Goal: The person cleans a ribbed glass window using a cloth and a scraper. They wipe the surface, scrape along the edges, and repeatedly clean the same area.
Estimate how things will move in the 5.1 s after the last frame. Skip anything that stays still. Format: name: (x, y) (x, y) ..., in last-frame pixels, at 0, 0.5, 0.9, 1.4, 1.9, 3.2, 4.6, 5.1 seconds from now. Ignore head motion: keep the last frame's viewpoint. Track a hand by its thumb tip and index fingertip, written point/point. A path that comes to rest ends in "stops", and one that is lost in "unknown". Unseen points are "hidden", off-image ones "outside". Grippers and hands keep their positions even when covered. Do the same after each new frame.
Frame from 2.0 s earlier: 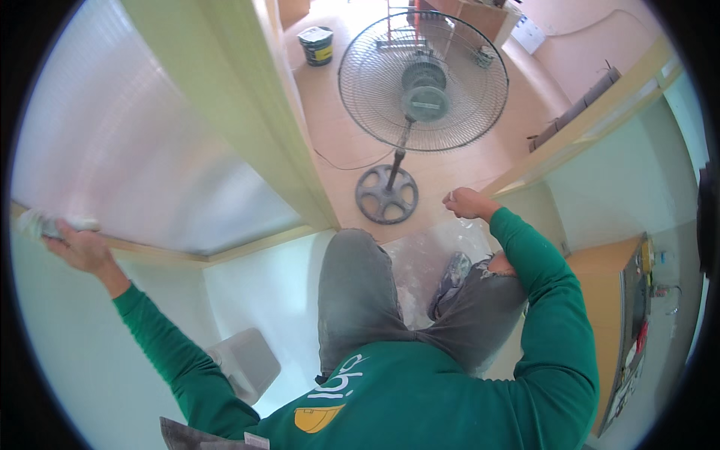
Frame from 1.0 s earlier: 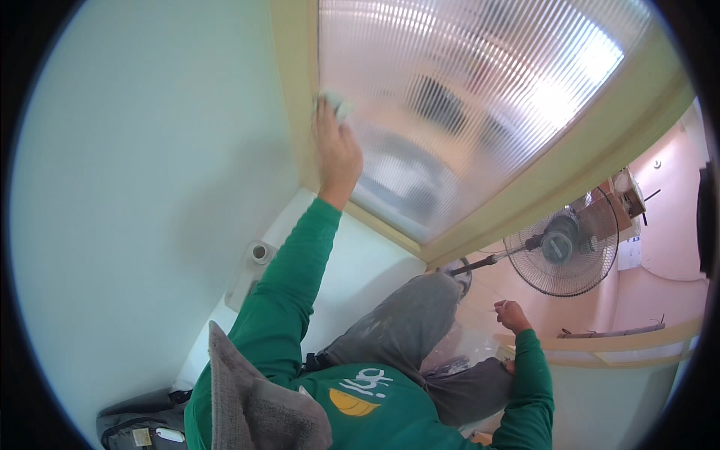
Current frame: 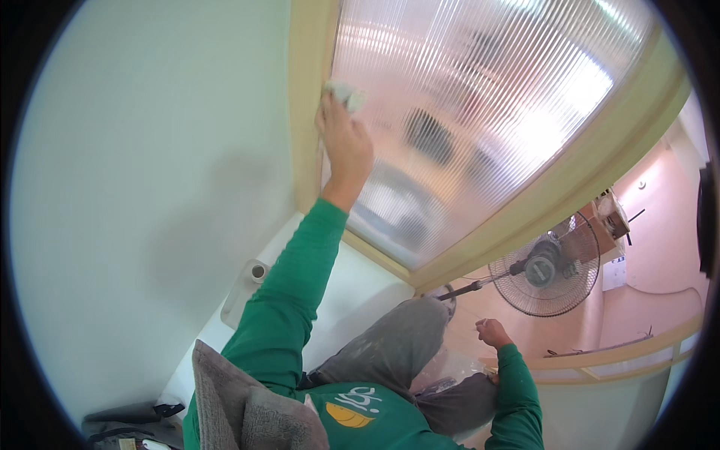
white cleaning cloth: (347, 98) (344, 87) (353, 78) (365, 37) (357, 40) (345, 101) (346, 97) (344, 111)
left hand: (352, 114)/(336, 84) (355, 104)/(337, 72) (362, 96)/(342, 64) (372, 61)/(352, 28) (367, 56)/(352, 21) (358, 109)/(345, 87) (354, 107)/(341, 83) (349, 124)/(337, 98)

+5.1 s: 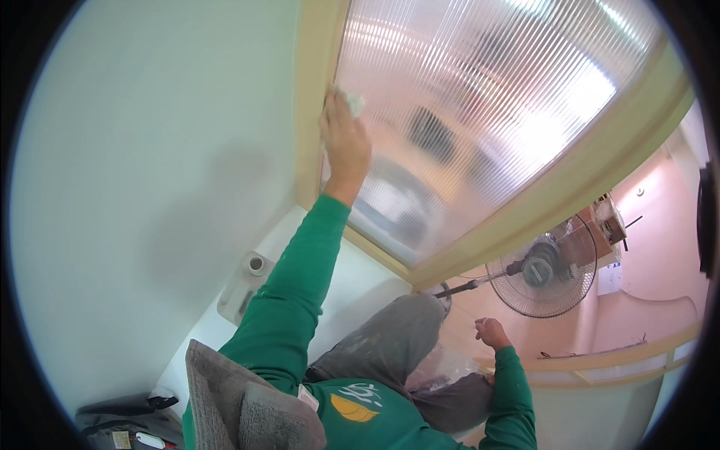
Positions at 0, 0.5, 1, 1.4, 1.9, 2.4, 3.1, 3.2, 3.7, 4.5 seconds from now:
white cleaning cloth: (352, 105) (364, 92) (347, 108) (345, 100) (338, 122) (343, 106) (354, 80) (345, 99) (351, 85) (350, 66)
left hand: (356, 117)/(346, 91) (361, 114)/(348, 92) (353, 118)/(334, 96) (346, 118)/(331, 93) (341, 126)/(328, 101) (347, 112)/(331, 85) (354, 88)/(337, 63) (351, 99)/(334, 75) (353, 87)/(335, 60) outside

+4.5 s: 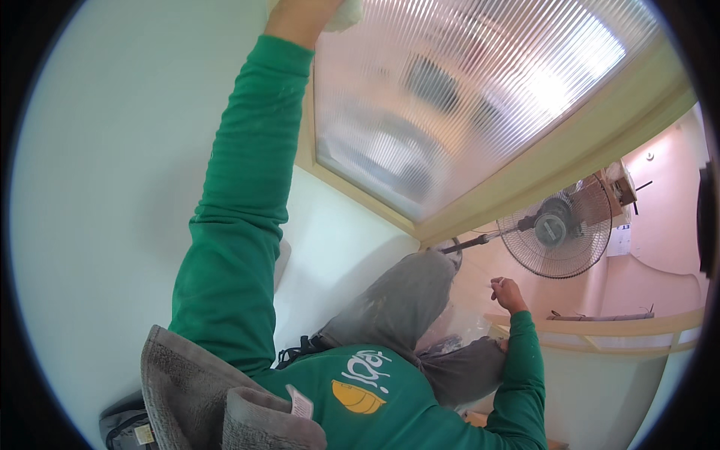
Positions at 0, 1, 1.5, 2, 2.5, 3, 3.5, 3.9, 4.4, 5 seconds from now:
white cleaning cloth: (345, 15) (337, 99) (344, 80) (354, 47) (368, 9) hidden hidden hidden hidden outside
left hand: outside (338, 104)/(323, 77) (346, 83)/(324, 56) unknown

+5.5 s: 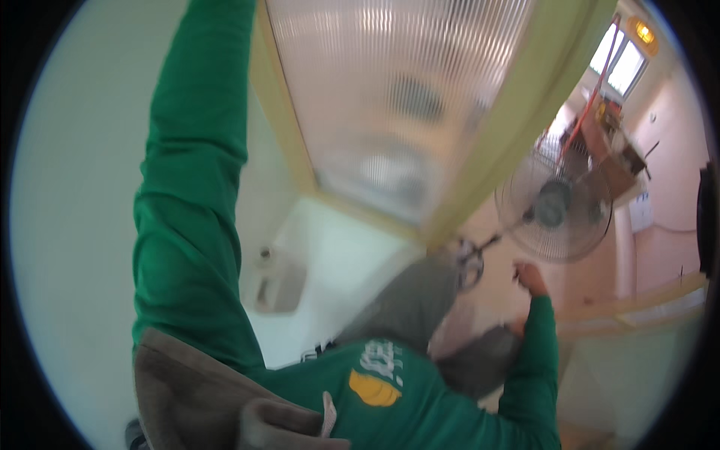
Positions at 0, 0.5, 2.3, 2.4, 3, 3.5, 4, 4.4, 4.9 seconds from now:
white cleaning cloth: (313, 133) (330, 212) (330, 253) stops
white plastic scraper: (516, 271) (519, 273) (510, 271) (507, 256) (365, 112) outside outside outside outside
left hand: outside (324, 195)/(317, 191) (290, 292)/(285, 275) (290, 299)/(287, 279) (290, 302)/(288, 278) (284, 324)/(289, 301) (281, 322)/(287, 308) (282, 338)/(287, 315) (286, 339)/(291, 315)
right hand: (517, 262)/(517, 279) (521, 270)/(517, 269) (506, 271)/(501, 271) (499, 248)/(496, 247) (356, 113)/(362, 101) outside outside outside outside

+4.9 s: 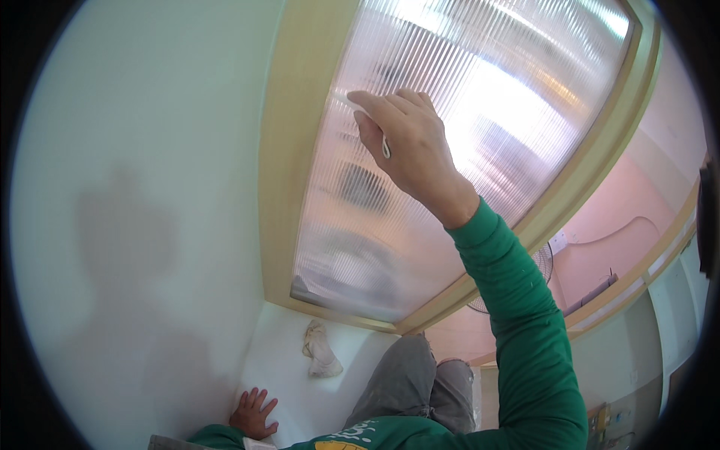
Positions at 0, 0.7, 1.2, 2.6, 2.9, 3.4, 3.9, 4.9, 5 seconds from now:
white plastic scraper: (360, 111) (360, 114) (361, 130) (354, 122) (352, 120) (343, 152) (346, 142) (342, 136) (342, 124)
right hand: (365, 119)/(359, 103) (371, 125)/(360, 105) (369, 131)/(356, 113) (372, 133)/(354, 103) (371, 131)/(352, 100) (362, 166)/(344, 139) (361, 150)/(346, 124) (360, 149)/(350, 124) (360, 141)/(351, 115)

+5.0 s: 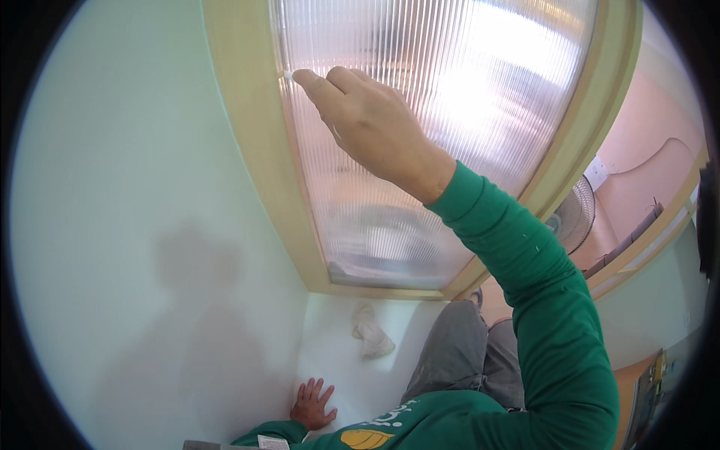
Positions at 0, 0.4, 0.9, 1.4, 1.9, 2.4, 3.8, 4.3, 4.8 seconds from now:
white plastic scraper: (308, 99) (306, 95) (308, 116) (307, 112) (302, 88) (307, 139) (308, 161) (303, 130) (311, 170)
right hand: (334, 110)/(314, 86) (329, 105)/(312, 80) (310, 117)/(297, 138) (317, 107)/(298, 125) (312, 90)/(294, 111) (315, 140)/(301, 162) (313, 156)/(299, 185) (310, 125)/(295, 154) (316, 174)/(305, 198)

